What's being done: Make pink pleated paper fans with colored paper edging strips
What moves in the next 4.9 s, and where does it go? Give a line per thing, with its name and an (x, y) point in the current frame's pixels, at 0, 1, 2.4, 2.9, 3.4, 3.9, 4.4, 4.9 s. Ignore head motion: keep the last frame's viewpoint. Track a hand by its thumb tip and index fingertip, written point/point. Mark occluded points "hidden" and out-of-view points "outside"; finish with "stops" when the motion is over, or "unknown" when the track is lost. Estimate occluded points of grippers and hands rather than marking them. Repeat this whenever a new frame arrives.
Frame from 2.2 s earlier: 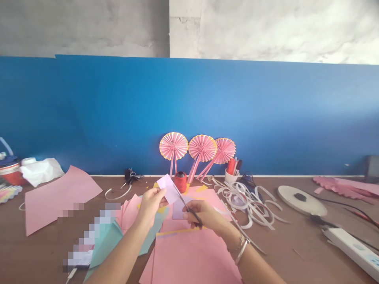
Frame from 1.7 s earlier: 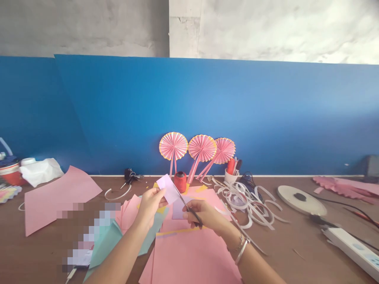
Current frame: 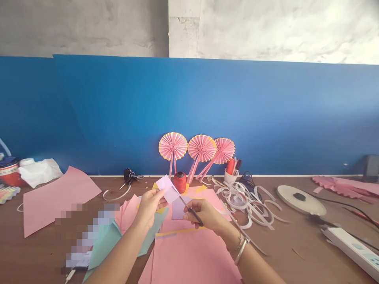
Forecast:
small lavender paper piece: (168, 189) (176, 197) (178, 200) (178, 202) (168, 193) stops
left hand: (170, 188)/(167, 193) (175, 196)/(176, 198) (179, 201)/(180, 202) (179, 201)/(178, 203) (171, 192)/(169, 196) stops

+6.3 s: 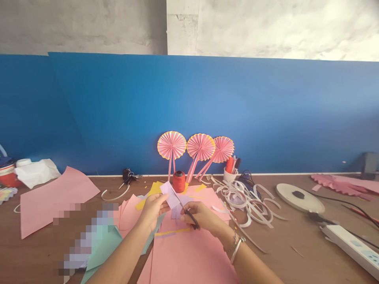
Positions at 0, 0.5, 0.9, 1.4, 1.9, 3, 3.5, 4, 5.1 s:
black-handled scissors: (185, 210) (186, 209) (186, 209) (187, 210) (205, 200) (208, 202) stops
small lavender paper piece: (170, 195) (173, 197) (173, 198) (177, 203) (161, 200) (155, 204) stops
thin lavender paper strip: hidden hidden hidden hidden (174, 220) hidden hidden (185, 209) (182, 239)
left hand: (170, 195)/(171, 196) (174, 197)/(175, 198) (175, 197)/(175, 198) (178, 202)/(178, 204) (159, 203)/(162, 200) (168, 222)/(172, 221) (169, 219)/(172, 220) (181, 211)/(183, 215) (181, 272)/(187, 264)
right hand: (181, 218)/(183, 217) (180, 218)/(184, 215) (181, 219)/(185, 215) (182, 218)/(185, 215) (209, 206)/(209, 204) (195, 209)/(190, 212) (193, 211)/(189, 215) (187, 201)/(184, 206) (196, 240)/(182, 226)

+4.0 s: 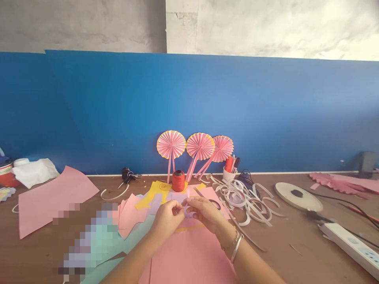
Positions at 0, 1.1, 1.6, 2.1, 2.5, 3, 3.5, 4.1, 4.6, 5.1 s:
thin lavender paper strip: (184, 208) (180, 237) (180, 241) (179, 240) (180, 240) (181, 240) (182, 239) (180, 245) stops
left hand: (181, 210)/(182, 214) (180, 270)/(187, 263) (177, 274)/(180, 259) (174, 267)/(177, 267) (172, 261)/(179, 249) (172, 266)/(179, 254) (171, 265)/(177, 253) (171, 267)/(178, 252) (175, 260)/(178, 244) (173, 258)/(178, 242)
right hand: (186, 200)/(184, 205) (195, 239)/(181, 225) (193, 240)/(179, 226) (192, 240)/(179, 225) (191, 239)/(179, 226) (198, 235)/(186, 223) (202, 236)/(190, 226) (202, 237)/(195, 223) (204, 227)/(199, 224) (166, 223)/(163, 219)

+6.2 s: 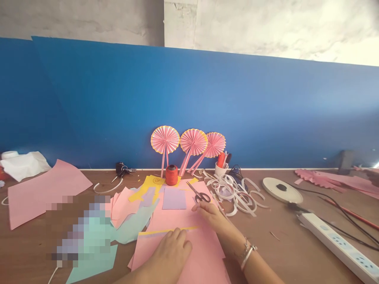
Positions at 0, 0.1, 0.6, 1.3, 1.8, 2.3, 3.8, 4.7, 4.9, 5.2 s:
thin lavender paper strip: (191, 211) (190, 214) (192, 221) (192, 229) stops
left hand: (179, 262)/(187, 251) (181, 257)/(189, 253) (177, 264)/(191, 246) (177, 255)/(188, 258) (178, 255)/(189, 257) (178, 254)/(188, 258) (180, 256)/(191, 254) (179, 259)/(193, 247) stops
right hand: (197, 208)/(192, 212) (195, 210)/(192, 214) (197, 219)/(207, 227) (201, 226)/(207, 232) (203, 227)/(204, 233) (203, 226)/(203, 233) (203, 227)/(202, 233) (203, 228)/(203, 234) (205, 230)/(206, 234) (208, 230)/(211, 233)

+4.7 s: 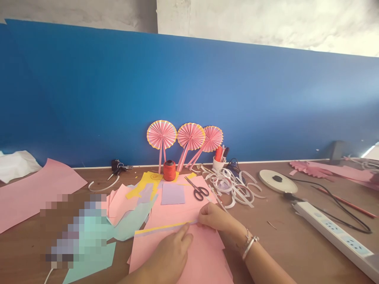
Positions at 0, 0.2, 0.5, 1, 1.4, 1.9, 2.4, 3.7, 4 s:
black-handled scissors: (197, 189) (197, 189) (197, 189) (197, 189) (197, 189) (197, 189) (197, 189) (195, 198) (193, 209)
thin lavender paper strip: (194, 223) (194, 223) (194, 223) (191, 222) (184, 211) hidden hidden hidden hidden
pink sheet with yellow edging: (176, 256) (176, 256) (176, 256) (176, 255) (179, 247) (181, 244) (181, 244) (176, 239) (174, 239)
left hand: (179, 253)/(193, 240) (178, 252)/(193, 241) (178, 253)/(194, 243) (178, 248)/(188, 249) (178, 217)/(181, 199) (188, 208)/(192, 215) (187, 211)/(190, 217) (180, 198)/(179, 204) (178, 197)/(178, 201)
right hand: (202, 221)/(202, 227) (205, 222)/(205, 227) (207, 223)/(210, 225) (206, 220)/(210, 223) (195, 208)/(197, 218) (199, 211)/(189, 209) (198, 211)/(192, 215) (198, 205)/(190, 192) (196, 216)/(184, 206)

